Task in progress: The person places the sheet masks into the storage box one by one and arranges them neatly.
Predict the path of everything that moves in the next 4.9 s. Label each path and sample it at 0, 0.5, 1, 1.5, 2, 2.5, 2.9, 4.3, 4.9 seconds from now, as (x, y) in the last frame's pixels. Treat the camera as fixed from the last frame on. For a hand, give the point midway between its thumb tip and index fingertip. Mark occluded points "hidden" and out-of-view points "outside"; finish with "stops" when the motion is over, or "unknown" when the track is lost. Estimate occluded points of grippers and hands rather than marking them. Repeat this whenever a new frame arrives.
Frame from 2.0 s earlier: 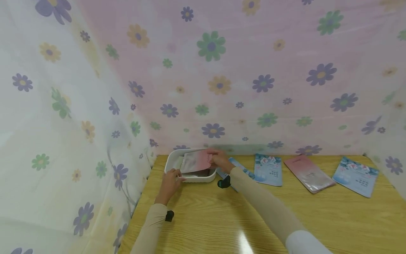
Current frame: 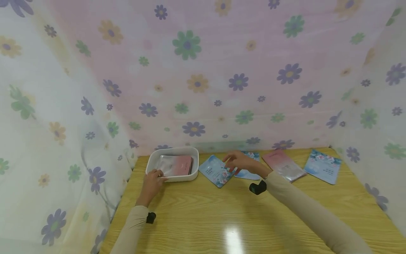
right hand: (228, 163) (247, 168) (271, 165) (294, 164) (316, 168) (334, 173) (338, 177) unknown

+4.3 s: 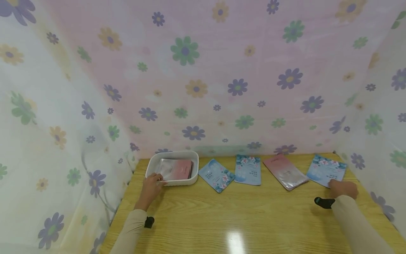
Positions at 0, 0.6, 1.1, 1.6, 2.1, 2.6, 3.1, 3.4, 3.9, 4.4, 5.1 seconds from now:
blue floral sheet mask packet: hidden hidden hidden (332, 166) (309, 164) (293, 167) (277, 169) (265, 170) (249, 172) (236, 172) (216, 168)

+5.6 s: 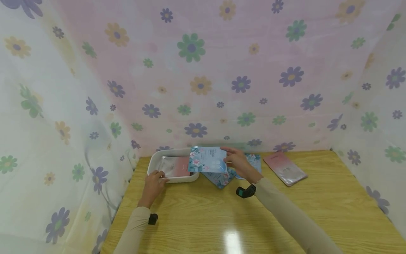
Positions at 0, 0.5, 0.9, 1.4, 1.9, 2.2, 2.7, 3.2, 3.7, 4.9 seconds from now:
blue floral sheet mask packet: (207, 159) (198, 158) (192, 158) (185, 158) (174, 159) (173, 161) (174, 166) stops
right hand: (226, 153) (215, 152) (209, 152) (202, 153) (191, 153) (188, 154) (190, 163) (189, 165) (197, 169) (235, 171)

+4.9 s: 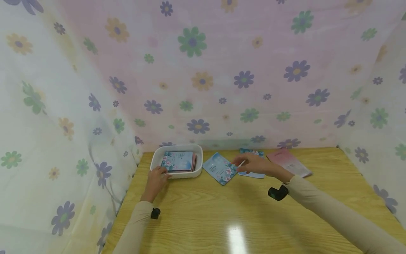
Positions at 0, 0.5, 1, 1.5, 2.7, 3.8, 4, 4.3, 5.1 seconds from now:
right hand: (237, 167) (256, 166) (272, 164) (286, 164) (309, 174) (313, 175) (316, 174) (316, 171) (309, 172)

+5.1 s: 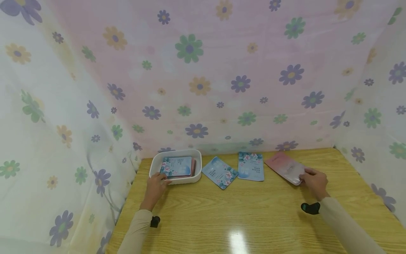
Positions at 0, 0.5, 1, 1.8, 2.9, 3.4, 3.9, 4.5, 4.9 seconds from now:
pink and silver sheet mask packet: (287, 168) (287, 169) (288, 168) (273, 163) (243, 161) (232, 161) (219, 159) (201, 160) (190, 162)
right hand: (308, 173) (310, 174) (311, 171) (294, 161) (263, 155) (250, 155) (236, 153) (219, 154) (208, 156)

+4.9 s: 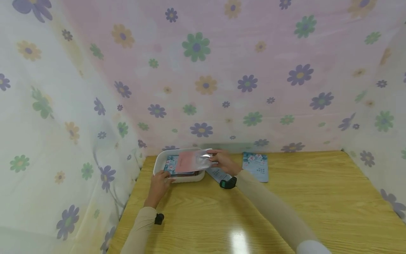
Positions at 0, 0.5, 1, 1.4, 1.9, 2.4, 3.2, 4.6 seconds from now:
pink and silver sheet mask packet: (194, 161) (188, 163) (181, 164) (179, 166) stops
right hand: (212, 155) (203, 157) (196, 158) (194, 162) (196, 164) (199, 163) (223, 162) (261, 167)

